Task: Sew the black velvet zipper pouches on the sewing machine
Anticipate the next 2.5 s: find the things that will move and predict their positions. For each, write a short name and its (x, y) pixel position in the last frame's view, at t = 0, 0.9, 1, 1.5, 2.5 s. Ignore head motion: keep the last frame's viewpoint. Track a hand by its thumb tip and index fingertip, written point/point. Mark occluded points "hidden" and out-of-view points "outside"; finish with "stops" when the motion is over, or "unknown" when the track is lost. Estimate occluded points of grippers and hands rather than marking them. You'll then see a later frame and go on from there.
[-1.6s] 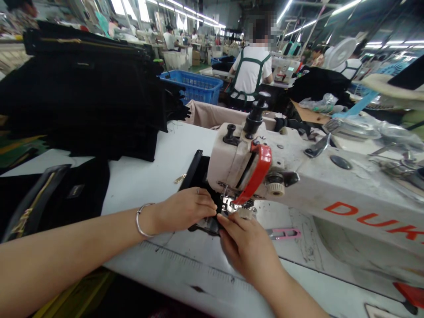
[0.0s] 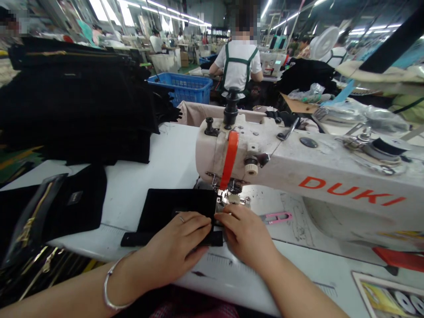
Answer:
black velvet zipper pouch: (175, 210) (179, 178) (180, 175) (179, 180) (181, 175)
left hand: (205, 246)/(215, 229) (212, 207)/(217, 200) (209, 204)/(215, 199) (211, 207)/(215, 206) (214, 195)/(217, 198)
right hand: (226, 223)/(215, 218) (228, 214)/(218, 204) (232, 210)/(224, 205) (224, 213)/(216, 209) (225, 212)/(217, 199)

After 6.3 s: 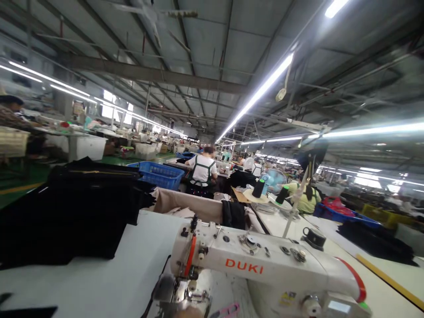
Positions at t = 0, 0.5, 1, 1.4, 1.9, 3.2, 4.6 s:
black velvet zipper pouch: hidden hidden outside outside outside (131, 295) (134, 296)

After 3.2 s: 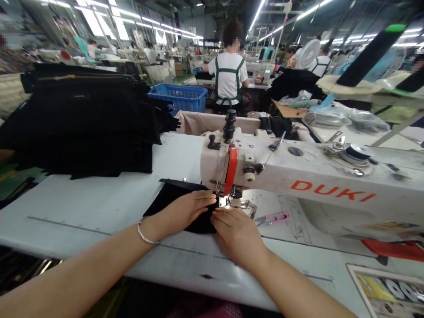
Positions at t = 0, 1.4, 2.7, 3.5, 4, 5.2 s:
left hand: (207, 209)/(218, 202) (205, 228)/(218, 217) (206, 230)/(216, 229) (205, 222)/(212, 225) (210, 227)/(215, 225) (210, 230)/(217, 228)
right hand: (217, 227)/(208, 221) (248, 232)/(225, 222) (224, 237)/(218, 230) (226, 235)/(225, 237) (219, 225)/(217, 226) (223, 237)/(218, 236)

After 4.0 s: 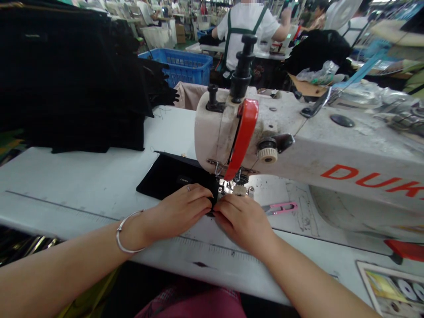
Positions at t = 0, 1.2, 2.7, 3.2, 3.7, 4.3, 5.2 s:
black velvet zipper pouch: (179, 179) (180, 181) (181, 155) (180, 153) (184, 232) (185, 234) (189, 211)
left hand: (207, 212)/(212, 210) (206, 215)/(214, 213) (213, 182)/(217, 183) (212, 179)/(217, 180) (200, 192)/(210, 196) (210, 201)/(219, 197) (187, 269)/(207, 258)
right hand: (217, 211)/(215, 212) (220, 224)/(215, 222) (219, 217)/(215, 202) (219, 215)/(215, 201) (223, 218)/(208, 201) (226, 218)/(212, 201) (212, 279)/(203, 279)

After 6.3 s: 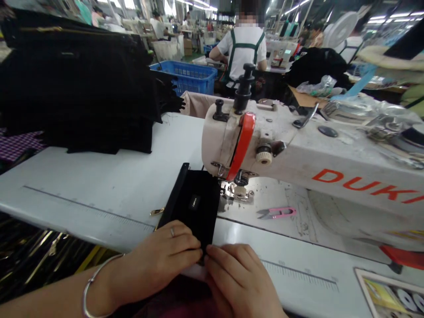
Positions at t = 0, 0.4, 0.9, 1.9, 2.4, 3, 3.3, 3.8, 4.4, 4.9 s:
black velvet zipper pouch: (192, 204) (196, 188) (198, 170) (197, 153) (176, 172) (178, 200) (178, 198) (178, 194) (181, 173) (190, 156)
left hand: (196, 262)/(207, 260) (200, 232)/(208, 236) (207, 205)/(214, 207) (215, 182)/(221, 184) (215, 199)/(219, 194) (206, 235)/(215, 218) (206, 233)/(213, 219) (206, 233)/(216, 219) (214, 205)/(220, 195) (208, 191)/(214, 189)
right hand: (212, 271)/(203, 262) (214, 250)/(204, 238) (221, 223)/(214, 209) (222, 210)/(219, 194) (224, 211)/(218, 201) (227, 221)/(218, 222) (226, 223)/(215, 220) (225, 219)/(215, 212) (231, 209)/(219, 195) (235, 198)/(237, 204)

